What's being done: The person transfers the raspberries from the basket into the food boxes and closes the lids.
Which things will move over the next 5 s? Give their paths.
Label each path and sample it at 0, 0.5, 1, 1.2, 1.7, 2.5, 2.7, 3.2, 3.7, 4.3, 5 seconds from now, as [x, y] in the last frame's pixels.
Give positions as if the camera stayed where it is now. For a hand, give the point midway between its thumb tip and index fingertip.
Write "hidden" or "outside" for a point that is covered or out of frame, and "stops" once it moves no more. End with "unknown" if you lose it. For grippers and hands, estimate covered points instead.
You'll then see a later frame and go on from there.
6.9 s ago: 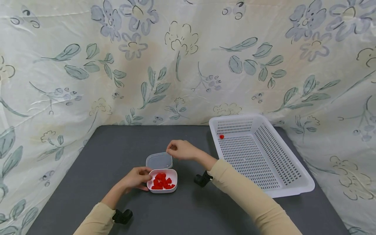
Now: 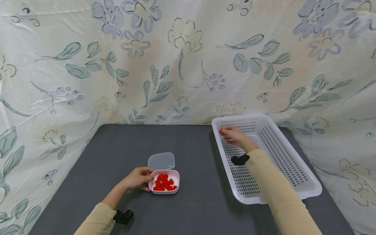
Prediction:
red raspberry: [221, 132] [222, 128] [209, 132] [200, 137] [180, 152] [166, 174] [166, 179] [164, 181] hidden hidden hidden
right hand: [224, 131] [224, 127] [211, 131] [202, 137] [182, 153] [167, 176] [167, 180] [167, 182] [167, 165] [174, 157] [176, 157]

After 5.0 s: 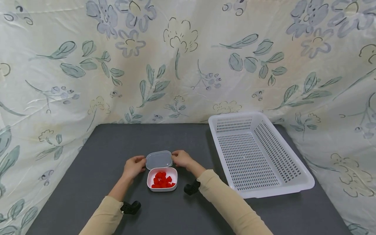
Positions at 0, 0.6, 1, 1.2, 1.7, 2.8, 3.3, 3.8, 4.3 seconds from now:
translucent plastic lid: [159, 160] [160, 159] [162, 158] [164, 159] [163, 164] [163, 179] [162, 179] [162, 179] hidden
left hand: [145, 159] [148, 160] [148, 156] [149, 156] [152, 163] [154, 184] [149, 174] [151, 176] unknown
right hand: [172, 156] [173, 156] [177, 155] [179, 156] [176, 165] [173, 185] [176, 174] [176, 173] unknown

